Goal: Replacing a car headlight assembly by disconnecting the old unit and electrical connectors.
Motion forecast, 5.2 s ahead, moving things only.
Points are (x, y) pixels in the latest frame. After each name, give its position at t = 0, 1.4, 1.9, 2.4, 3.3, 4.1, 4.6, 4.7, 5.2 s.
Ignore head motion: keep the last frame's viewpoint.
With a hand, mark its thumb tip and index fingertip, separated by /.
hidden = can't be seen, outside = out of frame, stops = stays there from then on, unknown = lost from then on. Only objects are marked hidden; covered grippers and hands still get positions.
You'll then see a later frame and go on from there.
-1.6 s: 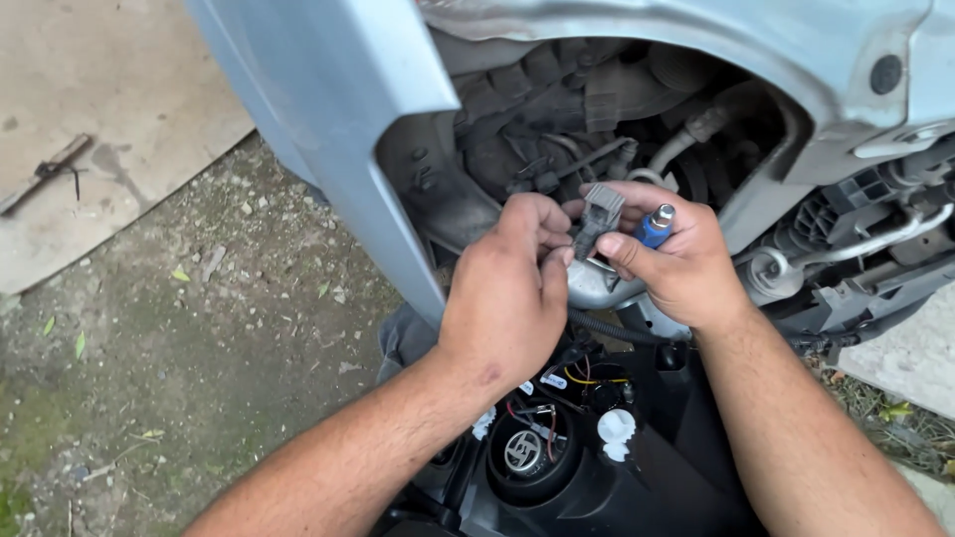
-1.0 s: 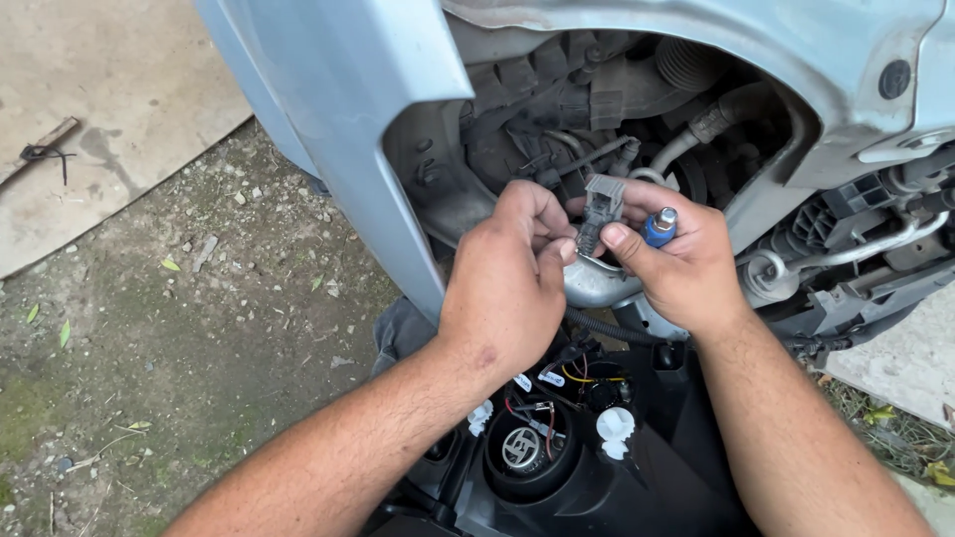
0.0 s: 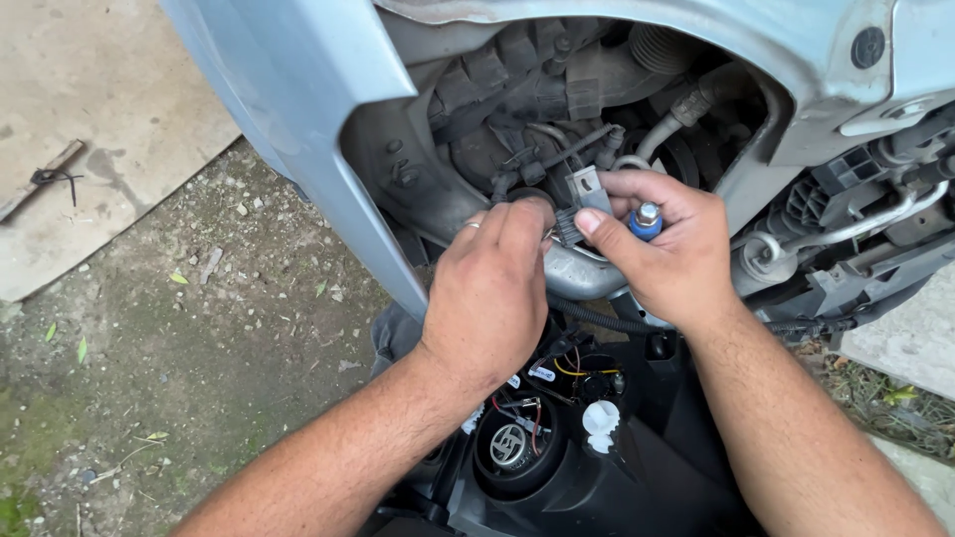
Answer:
gray electrical connector: (582, 206) (557, 230) (553, 247) (547, 256) (605, 208) (596, 211) (567, 251) stops
blue-handled screwdriver: (645, 222) (649, 255) (651, 260) (647, 265) (679, 213) (669, 215) (648, 268) (658, 276) (688, 229)
left hand: (544, 243)/(548, 223) (531, 269)/(528, 158) (523, 265)/(558, 183) (516, 283)/(548, 203) (506, 251)/(527, 200) (513, 261)/(521, 251) (551, 280)/(548, 235) (547, 282)/(548, 237) (532, 294)/(564, 206)
right hand: (587, 221)/(600, 188) (578, 278)/(590, 210) (576, 280)/(588, 230) (569, 286)/(582, 236) (615, 206)/(626, 157) (610, 209)/(612, 162) (566, 310)/(588, 201) (574, 321)/(592, 206) (636, 204)/(632, 190)

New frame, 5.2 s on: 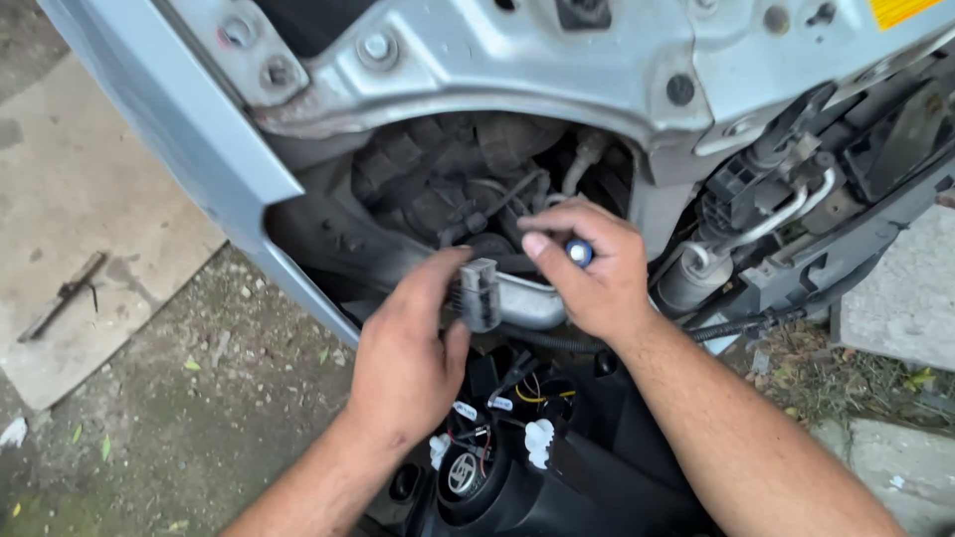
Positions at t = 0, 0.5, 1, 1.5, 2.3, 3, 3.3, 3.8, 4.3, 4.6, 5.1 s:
gray electrical connector: (477, 295) (543, 317) (549, 352) (546, 360) (549, 358) (548, 360) (548, 363) (536, 356) stops
blue-handled screwdriver: (577, 254) (584, 253) (612, 240) (607, 236) (599, 229) (602, 231) (594, 235) (593, 287) (592, 334) (598, 329) (608, 343)
left hand: (459, 335)/(465, 254) (506, 326)/(525, 295) (520, 346)/(540, 335) (515, 349)/(547, 347) (519, 347)/(542, 350) (513, 354)/(543, 354) (520, 354)/(540, 360) (522, 351)/(531, 359) (512, 357)/(530, 358) stops
right hand: (527, 240)/(523, 228) (539, 219)/(534, 223) (576, 199)/(566, 206) (572, 196)/(563, 212) (564, 194)/(554, 208) (567, 196)/(556, 207) (552, 200)/(544, 212) (473, 497)/(453, 486) (557, 333)/(551, 317) (565, 326)/(582, 328) (568, 331)/(610, 350)

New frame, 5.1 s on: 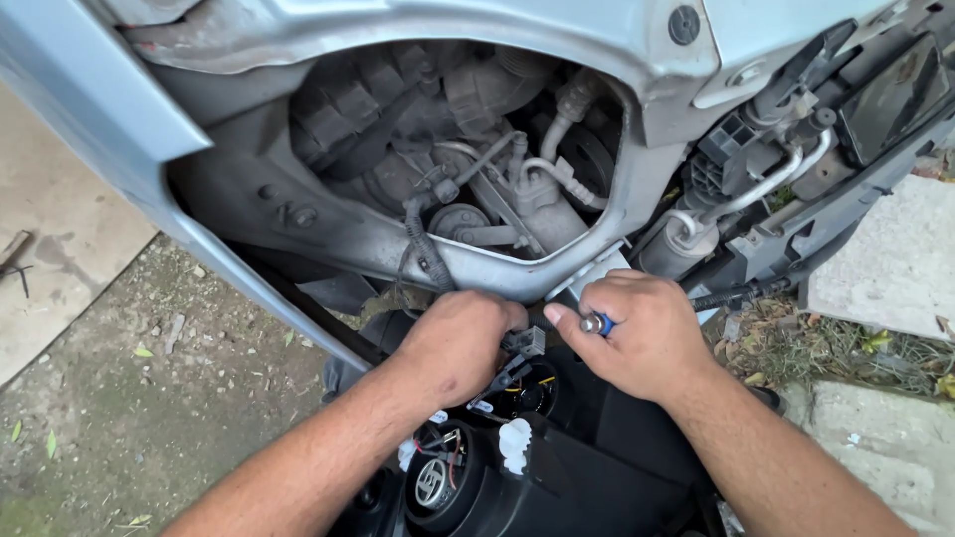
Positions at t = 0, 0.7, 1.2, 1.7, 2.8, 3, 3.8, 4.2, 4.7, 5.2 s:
left hand: (495, 342)/(512, 337) (500, 355)/(513, 341) (495, 352)/(502, 351) (490, 358)/(520, 333) (487, 352)/(495, 349) (491, 351)/(495, 352) (497, 352)/(515, 345) (501, 348)/(503, 340) (496, 352)/(496, 351) (486, 357)/(495, 358)

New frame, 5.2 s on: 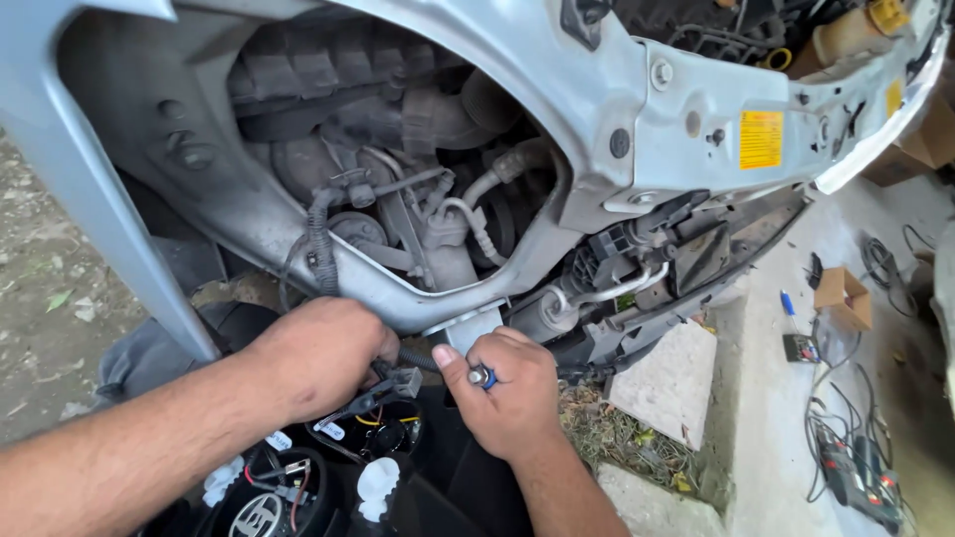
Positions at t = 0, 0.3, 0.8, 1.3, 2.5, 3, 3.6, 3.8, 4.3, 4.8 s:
gray electrical connector: (400, 380) (405, 380) (409, 373) (409, 370) (418, 367) (418, 368) (417, 364) (419, 369) stops
blue-handled screwdriver: (483, 377) (485, 375) (492, 373) (488, 373) (506, 393) (501, 389) stops
left hand: (362, 375)/(370, 379) (364, 374)/(375, 381) (372, 364)/(380, 364) (374, 355)/(386, 364) (382, 368)/(385, 369) (386, 370)/(384, 362) (381, 364)/(383, 355) (381, 366)/(394, 353) (382, 367)/(391, 357) (388, 347)/(380, 357)
right hand: (443, 353)/(474, 385) (445, 352)/(478, 385) (452, 349)/(480, 378) (454, 343)/(477, 379) (471, 356)/(492, 389) (468, 353)/(491, 387) (474, 349)/(499, 385) (473, 349)/(500, 385) (477, 344)/(506, 392) (472, 345)/(502, 393)

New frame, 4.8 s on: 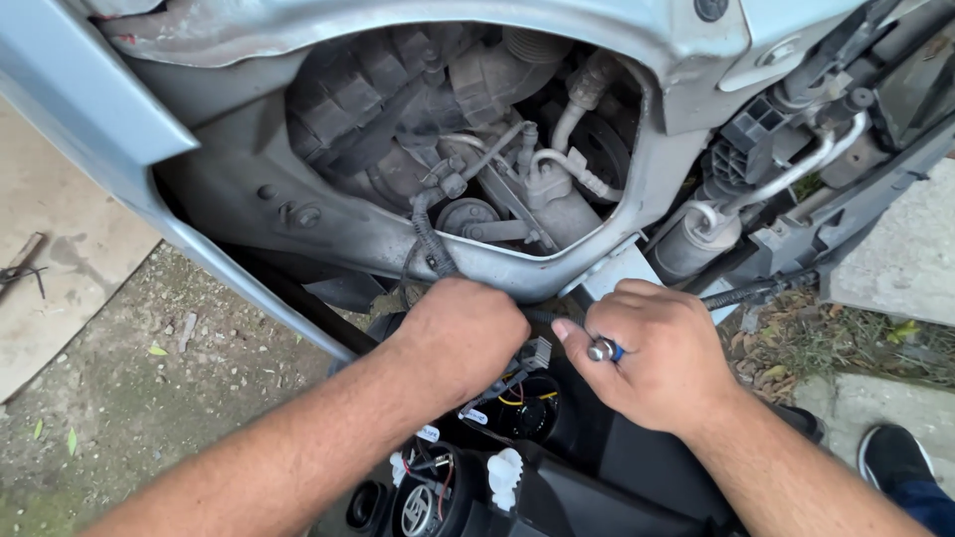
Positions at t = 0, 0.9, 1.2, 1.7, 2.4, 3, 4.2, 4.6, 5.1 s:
blue-handled screwdriver: (607, 351) (606, 351) (600, 347) (638, 295) (705, 300) (707, 313) (688, 330) (674, 330) (630, 341)
left hand: (498, 337)/(496, 347) (519, 346)/(501, 346) (518, 356)/(503, 353) (509, 353)/(502, 356) (502, 359)/(506, 355) stops
right hand: (562, 319)/(617, 358) (559, 319)/(613, 356) (552, 320)/(609, 354) (600, 293)/(612, 302) (741, 285)/(787, 258) (745, 297)/(801, 289) (715, 314)/(772, 301) (684, 310)/(728, 300) (662, 313)/(708, 291)

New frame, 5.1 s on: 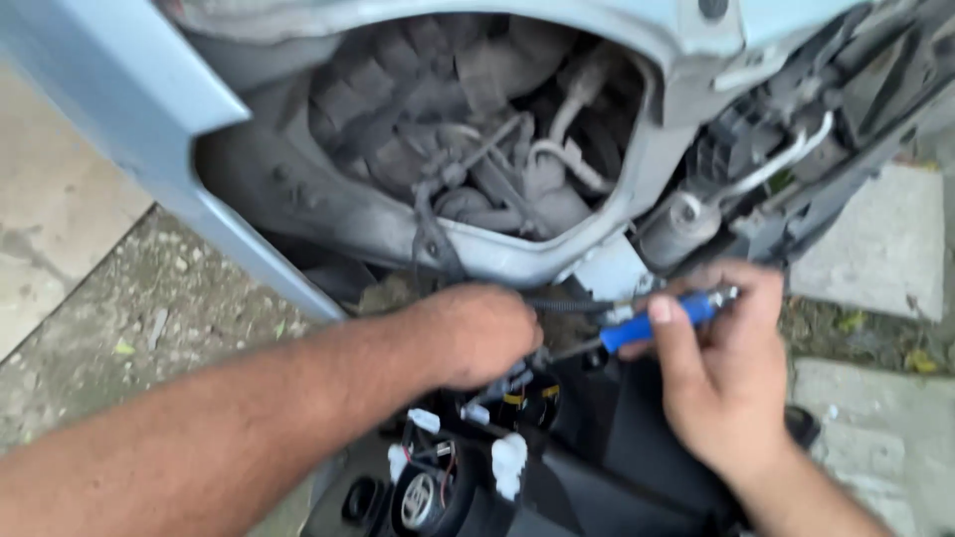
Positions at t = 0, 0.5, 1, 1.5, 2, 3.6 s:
gray electrical connector: (534, 359) (525, 351) (536, 350) (533, 350) (506, 339) (542, 353)
blue-handled screwdriver: (642, 328) (942, 241) (648, 352) (624, 342) outside outside
left hand: (513, 351)/(506, 348) (509, 341)/(504, 340) (516, 332)/(512, 343) (513, 351)/(513, 350) (453, 341)/(485, 342) (517, 361)/(535, 343)
right hand: (673, 303)/(715, 282) outside (606, 386)/(637, 334) (598, 388)/(624, 348) (897, 497)/(940, 460) outside

